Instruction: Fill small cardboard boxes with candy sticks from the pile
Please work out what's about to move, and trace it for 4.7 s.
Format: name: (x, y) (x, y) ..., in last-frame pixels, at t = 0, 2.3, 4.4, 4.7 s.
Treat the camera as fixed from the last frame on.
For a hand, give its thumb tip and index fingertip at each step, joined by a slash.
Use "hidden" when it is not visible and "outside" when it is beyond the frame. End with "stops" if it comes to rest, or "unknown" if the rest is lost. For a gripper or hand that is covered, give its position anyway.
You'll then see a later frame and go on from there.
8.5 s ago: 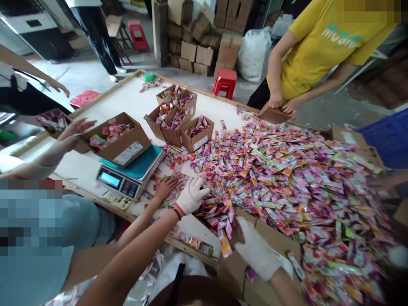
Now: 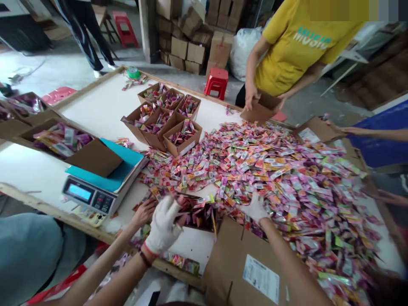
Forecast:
small cardboard box with white label: (194, 214) (193, 213) (186, 243) (186, 243)
small cardboard box with white label: (249, 268) (249, 268) outside outside
left hand: (190, 214)/(189, 202) (186, 220)/(188, 221) (244, 267)/(233, 251) (277, 296)/(250, 266)
right hand: (237, 201)/(251, 187) (227, 190)/(230, 188) outside outside

